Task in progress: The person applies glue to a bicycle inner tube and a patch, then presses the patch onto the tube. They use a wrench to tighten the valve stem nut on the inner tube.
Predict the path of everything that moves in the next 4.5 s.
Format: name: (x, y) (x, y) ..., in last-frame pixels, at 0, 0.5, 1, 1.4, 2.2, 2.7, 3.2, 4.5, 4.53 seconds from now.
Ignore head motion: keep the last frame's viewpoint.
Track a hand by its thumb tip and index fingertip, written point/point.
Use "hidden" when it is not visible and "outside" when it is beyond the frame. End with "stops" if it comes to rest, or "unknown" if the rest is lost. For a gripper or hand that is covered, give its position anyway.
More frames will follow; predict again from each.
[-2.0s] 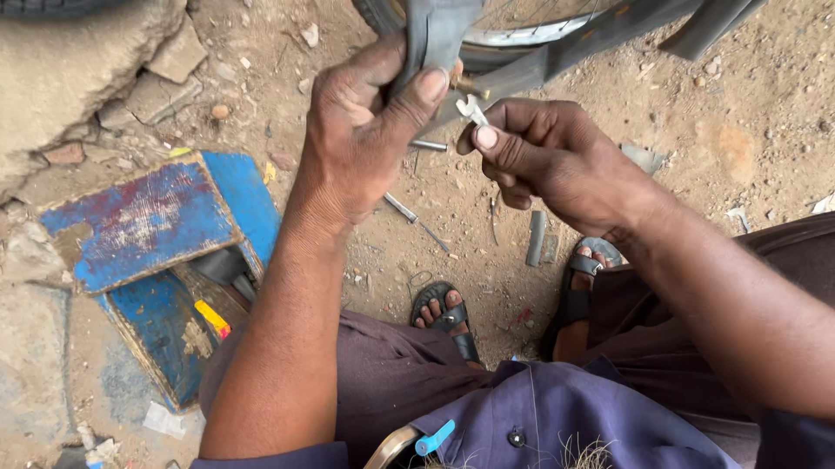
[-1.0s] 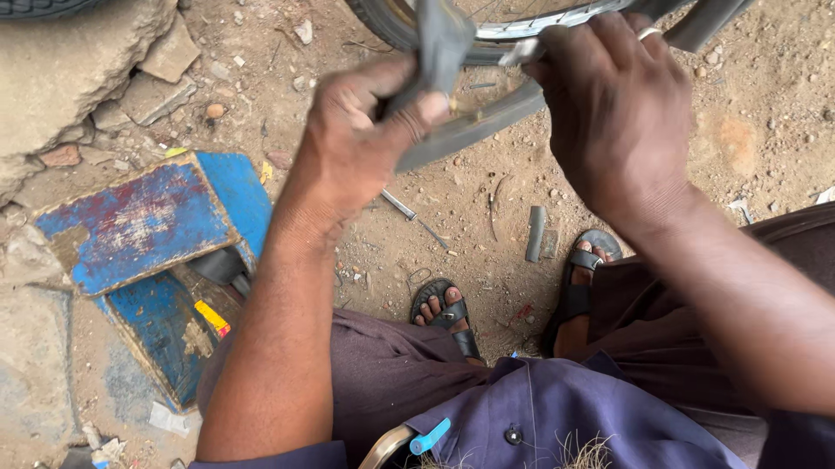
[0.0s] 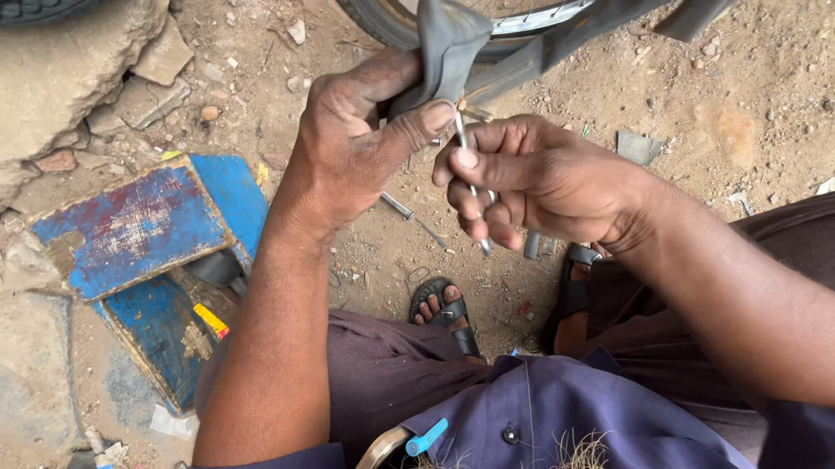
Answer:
small steel wrench: (471, 176) (480, 161) (538, 125) (532, 122) (541, 114) (553, 110) stops
left hand: (452, 112)/(452, 72) (443, 107)/(443, 62) (451, 120)/(450, 64) (448, 115)/(445, 58) (452, 110)/(446, 46) (446, 119)/(445, 53) (446, 118)/(447, 56) (449, 114)/(445, 49) (449, 114)/(444, 48)
right hand: (463, 161)/(454, 181) (463, 163)/(459, 184) (485, 83)/(479, 126) (473, 99)/(476, 128) (462, 116)/(471, 98) (461, 109)/(474, 86) (463, 106)/(470, 80) (466, 104)/(470, 71) (467, 104)/(472, 70)

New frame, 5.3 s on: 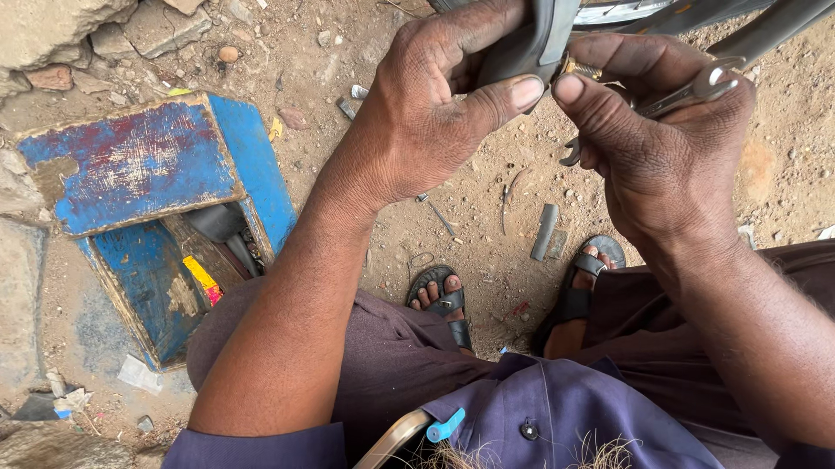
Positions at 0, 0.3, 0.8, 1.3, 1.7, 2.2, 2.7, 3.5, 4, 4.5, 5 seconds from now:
gray rubber inner tube: (541, 36) (543, 40) (540, 40) (542, 36) (555, 40) (552, 41) (542, 40) (566, 44) (546, 46) (541, 47) (549, 49)
small steel wrench: (652, 109) (652, 111) (657, 111) (642, 122) (639, 115) (626, 129) (620, 137) (604, 144) (629, 122) (610, 138) (636, 118)
left hand: (539, 91)/(546, 6) (538, 98)/(539, 11) (546, 98)/(546, 22) (545, 98)/(547, 29) (544, 102)/(549, 33) (542, 99)/(541, 36) (543, 98)/(548, 37) (555, 100)/(564, 31) (557, 99)/(562, 26) (548, 96)/(542, 38) (555, 103)/(553, 66)
right hand: (564, 81)/(572, 52) (560, 88)/(569, 60) (562, 84)/(573, 60) (593, 67)/(567, 110) (596, 68)/(579, 108) (585, 74)/(571, 110) (591, 77)/(572, 104) (562, 70)/(556, 124) (582, 69)/(569, 105) (568, 89)/(568, 100) (603, 56)/(571, 106)

